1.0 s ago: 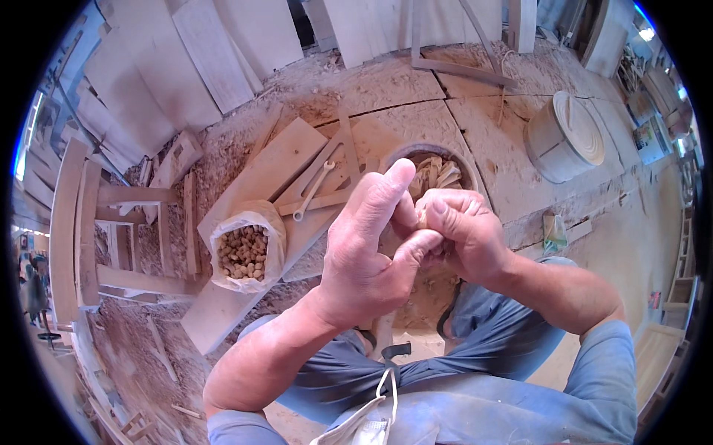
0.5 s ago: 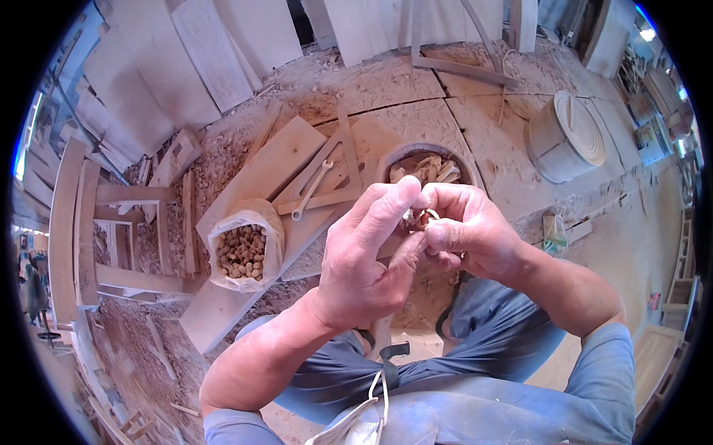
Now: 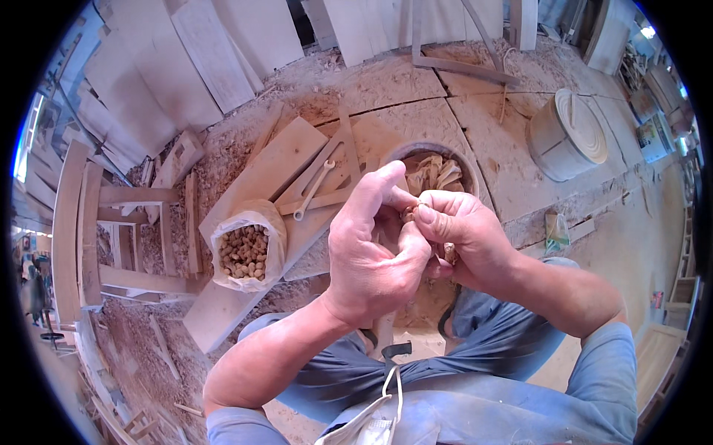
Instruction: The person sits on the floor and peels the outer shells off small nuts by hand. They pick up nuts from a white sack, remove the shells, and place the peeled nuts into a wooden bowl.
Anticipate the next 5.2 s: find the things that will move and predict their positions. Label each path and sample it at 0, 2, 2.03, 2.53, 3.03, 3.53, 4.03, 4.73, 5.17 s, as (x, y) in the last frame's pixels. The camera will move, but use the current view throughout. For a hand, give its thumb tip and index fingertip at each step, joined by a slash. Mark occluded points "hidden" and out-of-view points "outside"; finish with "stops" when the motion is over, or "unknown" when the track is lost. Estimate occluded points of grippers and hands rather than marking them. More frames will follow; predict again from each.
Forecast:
cracked peanut pod: (411, 214) (391, 224) (391, 223) (369, 216) (381, 235) (396, 238) hidden hidden hidden
left hand: (415, 225)/(400, 165) (389, 235)/(377, 170) (389, 234)/(378, 169) (365, 218)/(350, 157) (376, 241)/(343, 189) (408, 246)/(398, 228) (418, 288)/(425, 256) (410, 302)/(432, 273) (408, 301)/(432, 266)
right hand: (421, 206)/(420, 225) (407, 233)/(406, 242) (406, 233)/(405, 244) (395, 255)/(389, 253) (395, 240)/(404, 254) (405, 244)/(407, 245) (564, 290)/(544, 279) unknown

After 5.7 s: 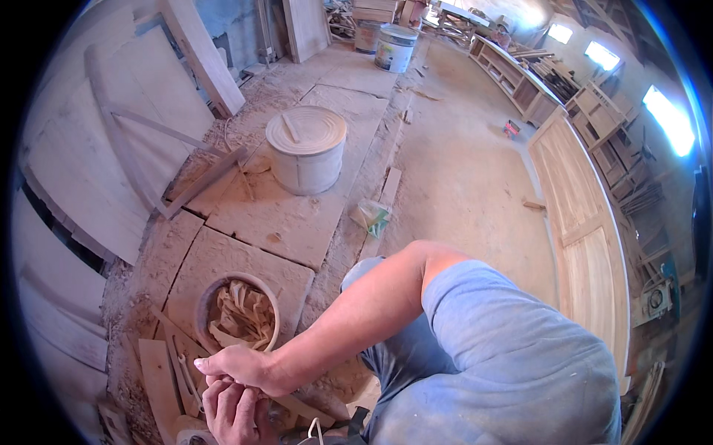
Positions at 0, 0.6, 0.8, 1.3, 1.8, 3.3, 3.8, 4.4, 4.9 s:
left hand: (261, 406)/(253, 391) (238, 396)/(232, 382) (213, 393)/(202, 374) (205, 388)/(214, 374) (202, 375)/(232, 384) (225, 384)/(223, 380) (207, 380)/(212, 378) (261, 414)/(251, 392) outside
right hand: (200, 359)/(219, 382) (194, 362)/(204, 391) (202, 363)/(207, 380) (211, 379)/(221, 381) (216, 382)/(237, 393) (211, 364)/(235, 393) (210, 362)/(220, 388) (277, 362)/(249, 365) (283, 358)/(253, 364)

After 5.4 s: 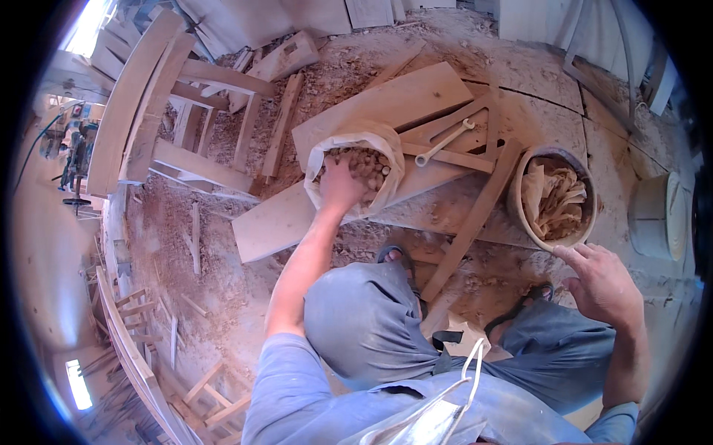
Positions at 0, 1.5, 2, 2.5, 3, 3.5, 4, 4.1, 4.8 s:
handful of peanuts: hidden hidden (591, 266) (594, 280) (597, 283) (586, 283) (585, 287) (593, 278) (590, 281)
small peanut pod: hidden hidden hidden (624, 298) (597, 248) (578, 247) (565, 250) (561, 269) (555, 246)
left hand: (363, 181)/(349, 157) (341, 156)/(341, 146) (606, 276)/(623, 244) (615, 308)/(629, 284) (594, 266)/(599, 239) (570, 267)/(580, 245) (568, 269)/(560, 263) (561, 287)/(554, 284) (548, 244)/(570, 236)
right hand: (575, 285)/(562, 251) (546, 305)/(533, 270) (607, 235)/(575, 228) (621, 248)/(602, 236) (619, 241)/(590, 248) (596, 246)/(574, 255) (600, 238)/(568, 258) (614, 230)/(582, 248) (607, 236)/(576, 248)

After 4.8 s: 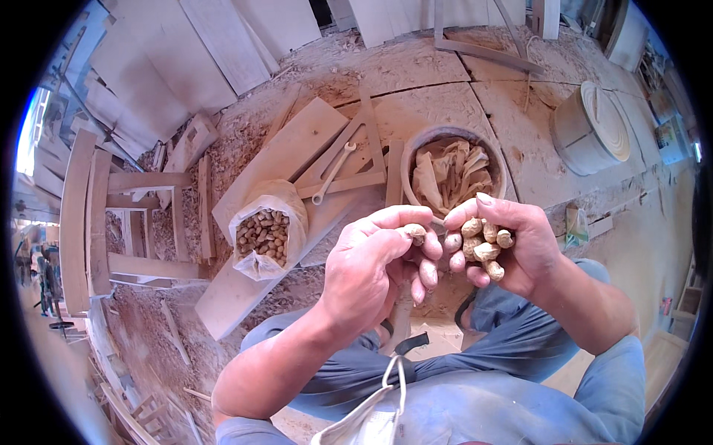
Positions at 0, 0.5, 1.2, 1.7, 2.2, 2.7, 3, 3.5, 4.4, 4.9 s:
handful of peanuts: (485, 245) (487, 237) (475, 256) (473, 252) (471, 267) (471, 264) (477, 265) (471, 282) (467, 276) (468, 266)
long peanut pod: hidden hidden hidden (437, 240) (430, 219) (443, 227) (448, 226) (446, 238) (446, 240) (443, 231)
left hand: (401, 235)/(431, 214) (417, 241)/(436, 222) (447, 260)/(468, 224) (437, 252)/(430, 199) (426, 239)/(420, 193) (433, 252)/(449, 213) (439, 246)/(437, 201) (458, 246)/(459, 225) (451, 248)/(444, 243) (432, 213)/(458, 217)
right hand: (483, 193)/(452, 221) (491, 185)/(448, 204) (477, 192)/(426, 221) (471, 207)/(433, 230) (456, 228)/(434, 244) (459, 224)/(436, 240) (464, 228)/(443, 242) (463, 236)/(436, 259) (460, 224)/(439, 265) (462, 218)/(436, 239)

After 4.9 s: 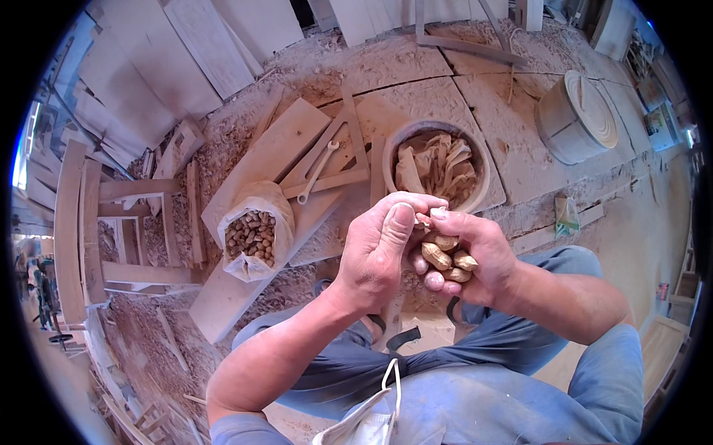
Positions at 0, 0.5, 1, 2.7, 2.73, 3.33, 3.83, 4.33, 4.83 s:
handful of peanuts: (448, 257) (445, 256) (447, 262) (449, 267) (449, 269) stops
long peanut pod: (420, 224) (420, 224) (427, 227) (423, 240) (422, 240) (419, 245) (420, 229) (423, 228) (414, 231)
left hand: (407, 206)/(435, 209) (420, 226)/(425, 211) (417, 226)/(413, 200) (414, 253)/(421, 231) (412, 249)/(419, 228) (409, 239)/(411, 230) (426, 244)/(430, 218) (429, 237)/(440, 215) (423, 241)/(428, 243)
right hand: (439, 210)/(414, 232) (433, 208)/(418, 233) (434, 227)/(412, 235) (433, 237)/(421, 256) (432, 239)/(421, 258) (429, 246)/(411, 269) (440, 230)/(418, 252) (436, 223)/(409, 254) (435, 220)/(403, 265)

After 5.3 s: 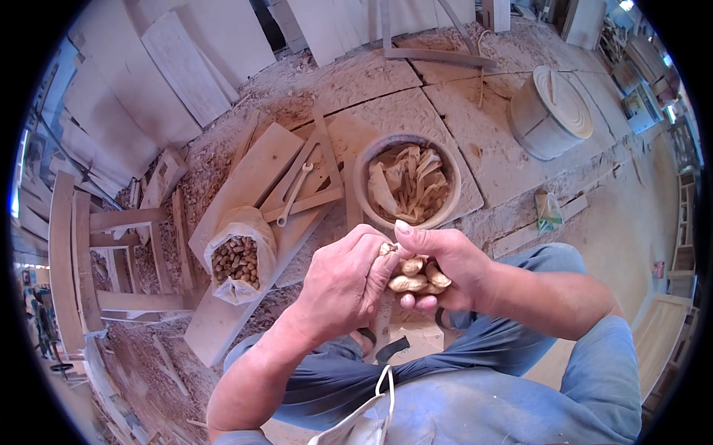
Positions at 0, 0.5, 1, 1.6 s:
handful of peanuts: (419, 276) (417, 276) (418, 275) (415, 258)
left hand: (396, 258)/(393, 255) (389, 249)/(395, 244) (363, 228)/(393, 226) (362, 239)/(385, 236)
right hand: (400, 225)/(385, 269) (401, 246)/(387, 261) (396, 244)/(384, 247) (390, 270)/(393, 258)

